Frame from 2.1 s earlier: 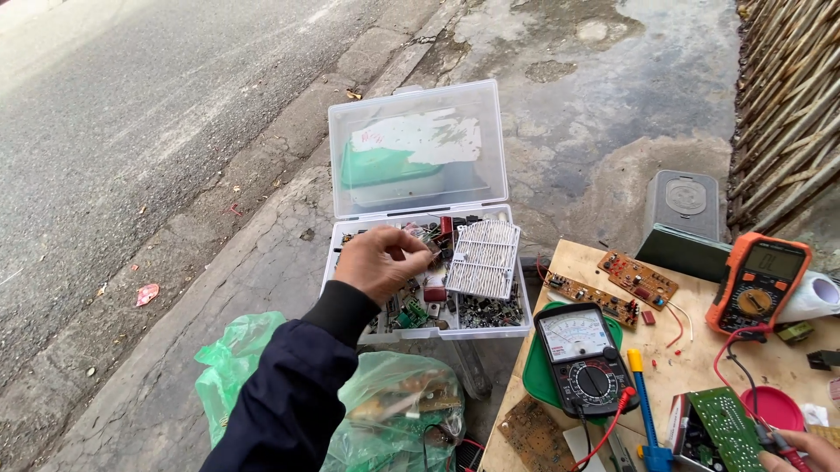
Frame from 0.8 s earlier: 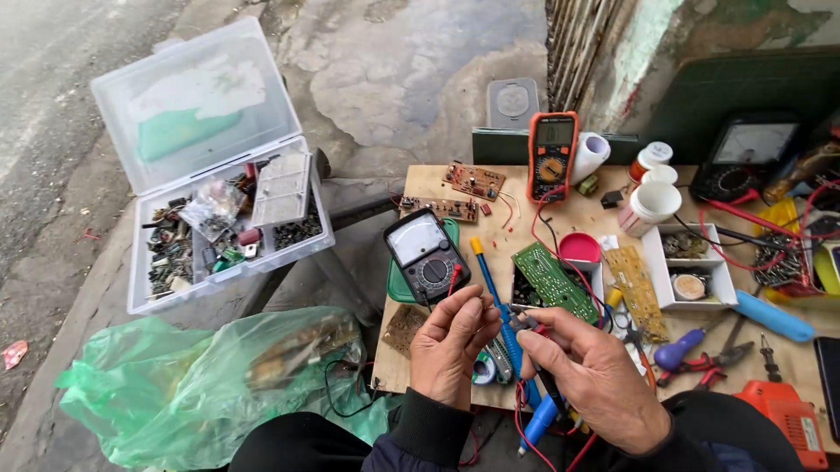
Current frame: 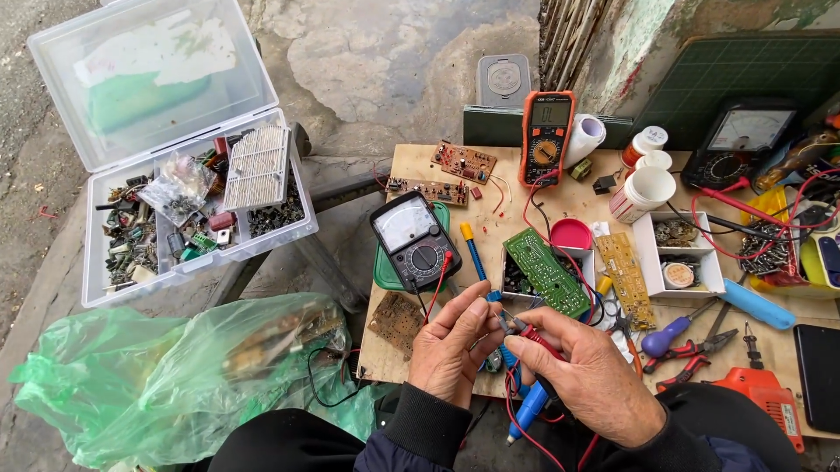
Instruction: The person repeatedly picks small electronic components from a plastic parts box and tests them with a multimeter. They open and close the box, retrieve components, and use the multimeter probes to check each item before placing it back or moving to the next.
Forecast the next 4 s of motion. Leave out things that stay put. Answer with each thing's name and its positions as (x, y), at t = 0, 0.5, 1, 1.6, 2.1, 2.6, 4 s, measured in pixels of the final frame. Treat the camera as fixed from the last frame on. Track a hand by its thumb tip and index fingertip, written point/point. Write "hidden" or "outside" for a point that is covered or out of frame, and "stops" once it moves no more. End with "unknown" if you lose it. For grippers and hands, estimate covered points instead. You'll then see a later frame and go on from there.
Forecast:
red and black multimeter probes: (532, 337) (535, 340) (522, 356) (525, 363) (519, 356) hidden hidden
left hand: (483, 306)/(488, 285) (489, 311)/(492, 290) (484, 314)/(469, 288) (491, 320)/(475, 291) (493, 323)/(477, 295) (494, 319)/(479, 297) (495, 321)/(485, 302)
right hand: (509, 343)/(499, 333) (510, 344)/(505, 340) (518, 328)/(510, 328) (508, 336)/(490, 312) (509, 330)/(494, 311) stops

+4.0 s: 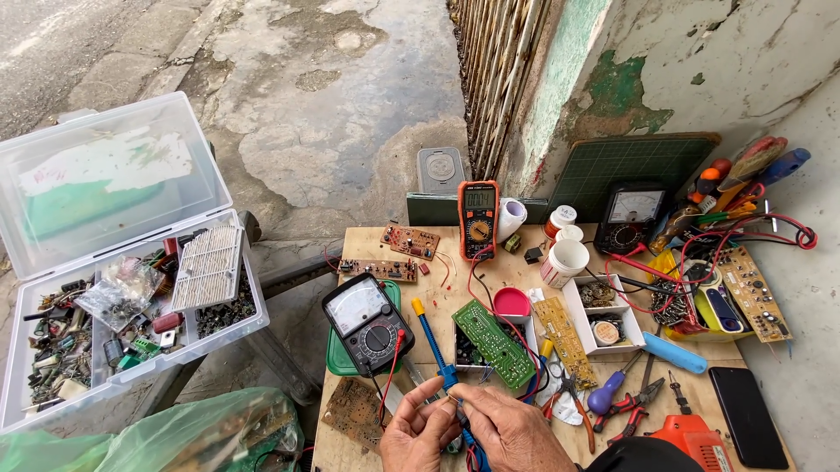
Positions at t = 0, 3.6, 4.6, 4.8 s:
clear plastic compartment parts box: (131, 291) (131, 291) (131, 291) (148, 274)
left hand: (450, 401)/(439, 381) (183, 313)/(133, 280) (110, 229)/(67, 240) (5, 151)/outside
right hand: (469, 407)/(454, 387) (507, 341)/(504, 328) (501, 352)/(507, 334) (501, 354)/(508, 336)

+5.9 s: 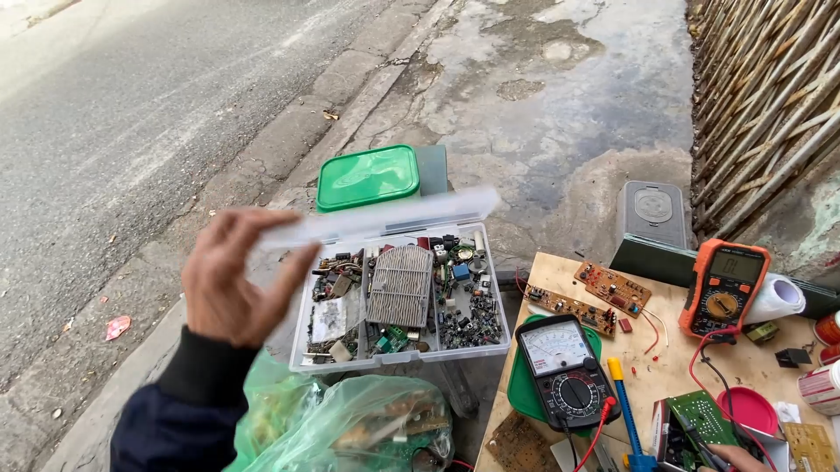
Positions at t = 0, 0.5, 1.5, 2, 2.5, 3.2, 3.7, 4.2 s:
clear plastic compartment parts box: (396, 282) (405, 298) (415, 302) (384, 282) (283, 324) (196, 425) stops
clear plastic box with yellow label: hidden hidden hidden (400, 315) (451, 330) (448, 290) (388, 295) (384, 297)
red and black multimeter probes: (709, 455) outside outside stops
left hand: (315, 249)/(299, 220) (390, 357)/(406, 303) (364, 346)/(372, 294) (316, 299)/(320, 255) (275, 342)/(267, 305) (352, 350)/(319, 297) (314, 360)/(300, 289) (367, 360)/(338, 307)
right hand: (693, 462)/(694, 436) outside/(737, 471) outside (601, 388)/(585, 374) (527, 338)/(523, 335) (566, 296)/(555, 287) (503, 306)/(487, 322) (495, 296)/(496, 303)

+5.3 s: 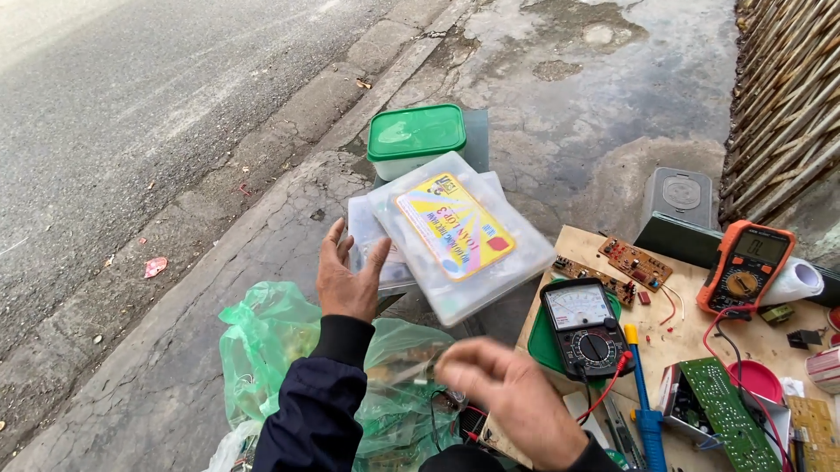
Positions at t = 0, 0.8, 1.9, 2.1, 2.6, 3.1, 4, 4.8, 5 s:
clear plastic box with yellow label: (457, 236) (472, 220) (464, 212) (461, 212) (463, 214) (456, 220) (453, 215) (449, 207) (450, 206)
left hand: (388, 245)/(342, 222) (419, 193)/(410, 182) (414, 265)/(423, 275) (412, 263)/(420, 276) (411, 258)/(418, 276) (393, 228)/(399, 249) (430, 193)/(404, 170) (466, 244)/(478, 239) (449, 231)/(458, 227)
right hand: (461, 355)/(460, 341) (426, 344)/(437, 297) (547, 224)/(555, 240) (542, 229)/(554, 242) (542, 226)/(556, 239) (559, 212)/(563, 231) (527, 237)/(523, 231) stops

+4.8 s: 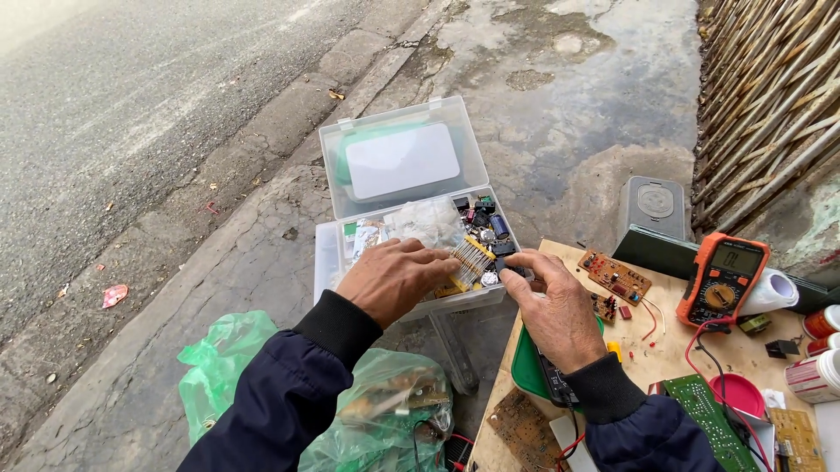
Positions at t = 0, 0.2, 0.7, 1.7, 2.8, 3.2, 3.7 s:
yellow taped strip of resistors: (469, 260) (458, 259) (462, 258) (563, 377) (523, 320) (505, 298) (494, 237)
cloudy plastic bag of components: (424, 223) (424, 223) (424, 223) (424, 223) (424, 223) (425, 242) (361, 204)
left hand: (442, 275)/(455, 269) (423, 263)/(433, 258) (469, 284)/(448, 247) (532, 396)/(537, 383) (410, 222)/(385, 207) (409, 227)/(391, 220) (330, 177)/(315, 180)
right hand: (503, 273)/(504, 261) (503, 273)/(504, 261) (521, 286)/(520, 272) (606, 389)/(585, 366) (568, 317)/(551, 303) (545, 291)/(531, 280) (528, 241)/(525, 221)

